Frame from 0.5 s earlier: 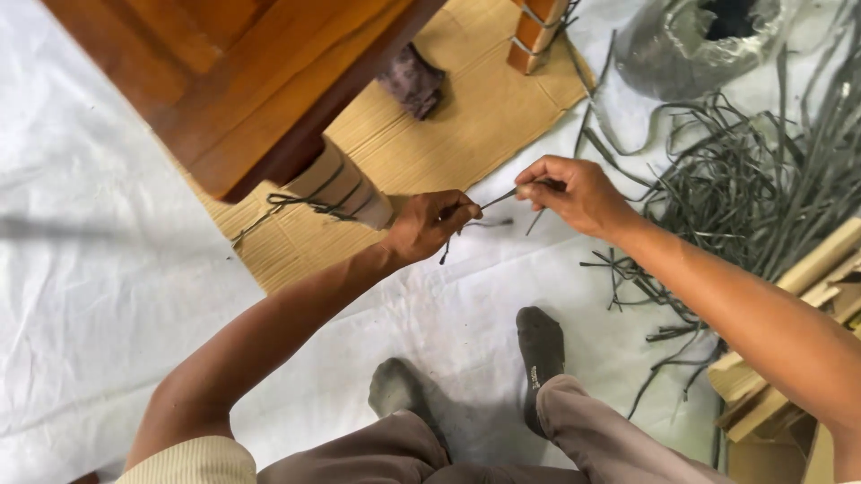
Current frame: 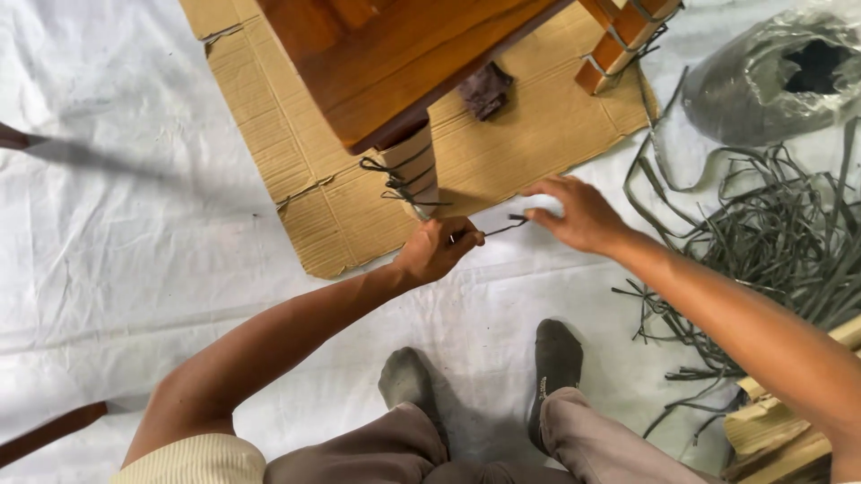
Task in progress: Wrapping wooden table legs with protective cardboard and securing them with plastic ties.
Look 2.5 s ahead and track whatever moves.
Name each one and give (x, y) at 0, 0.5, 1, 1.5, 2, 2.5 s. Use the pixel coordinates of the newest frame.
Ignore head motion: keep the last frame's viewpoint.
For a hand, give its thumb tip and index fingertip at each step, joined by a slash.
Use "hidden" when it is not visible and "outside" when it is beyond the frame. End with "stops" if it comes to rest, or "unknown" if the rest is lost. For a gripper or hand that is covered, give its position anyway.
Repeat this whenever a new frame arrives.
dark grey plastic tie strip: (503, 227) (459, 225) (495, 183) (506, 173) (395, 143) (392, 186)
left hand: (478, 239)/(477, 243) (444, 228)/(443, 238) (401, 224)/(401, 211) (394, 195)/(406, 171) (402, 151)/(405, 132) (384, 198)/(387, 188)
right hand: (530, 214)/(522, 194) (471, 224)/(472, 222) (506, 174)/(509, 177) (478, 135)/(474, 130) (421, 153)/(419, 135) (454, 171)/(455, 181)

